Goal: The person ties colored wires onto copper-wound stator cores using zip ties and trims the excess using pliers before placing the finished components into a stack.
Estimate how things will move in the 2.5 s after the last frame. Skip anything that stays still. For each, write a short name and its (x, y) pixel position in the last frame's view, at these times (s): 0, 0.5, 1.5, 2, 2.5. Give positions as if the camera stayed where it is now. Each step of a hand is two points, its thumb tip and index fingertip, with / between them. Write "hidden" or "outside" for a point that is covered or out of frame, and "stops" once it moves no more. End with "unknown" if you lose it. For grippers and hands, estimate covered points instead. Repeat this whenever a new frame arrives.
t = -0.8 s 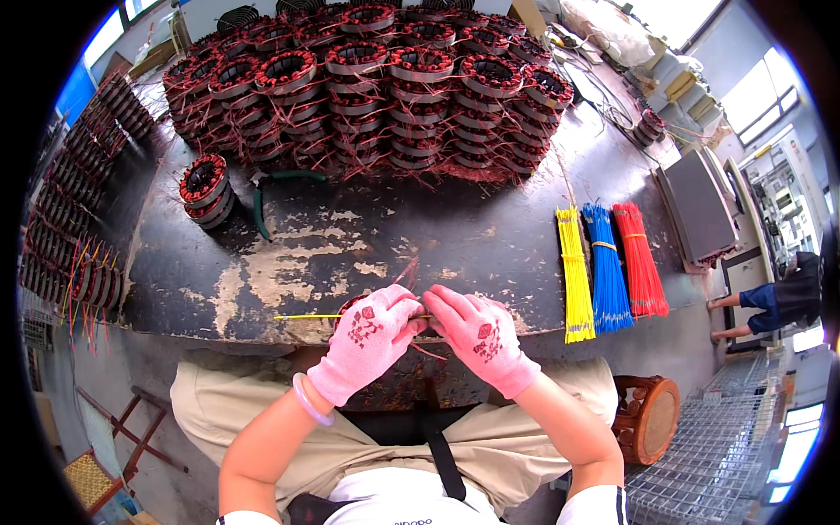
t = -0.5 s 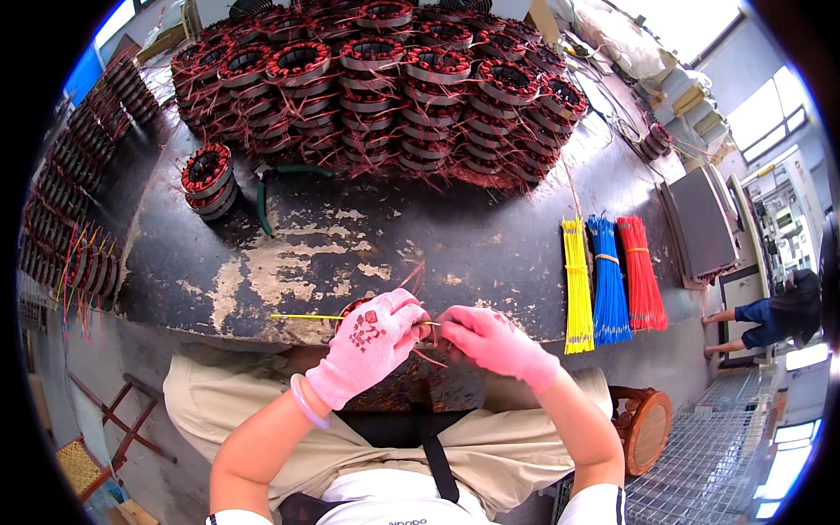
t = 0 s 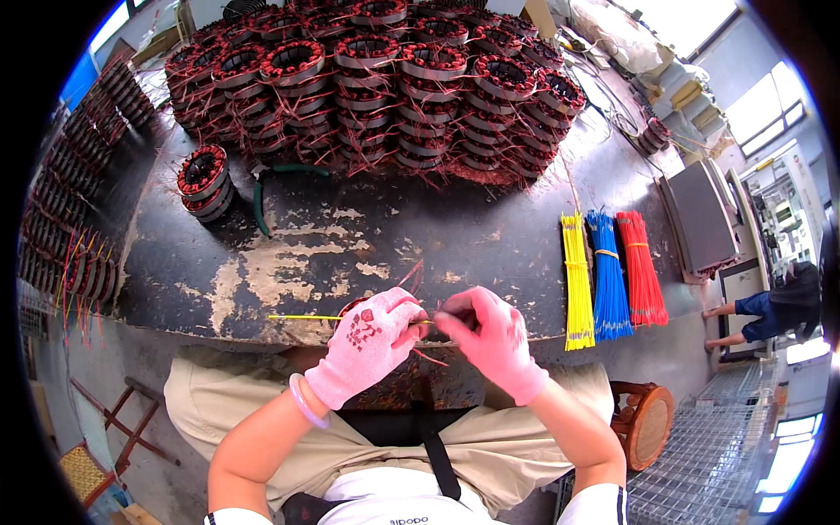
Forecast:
right hand: (444, 316)/(449, 303) (444, 327)/(448, 312) (460, 373)/(482, 366) (432, 323)/(431, 328) (434, 326)/(426, 342)

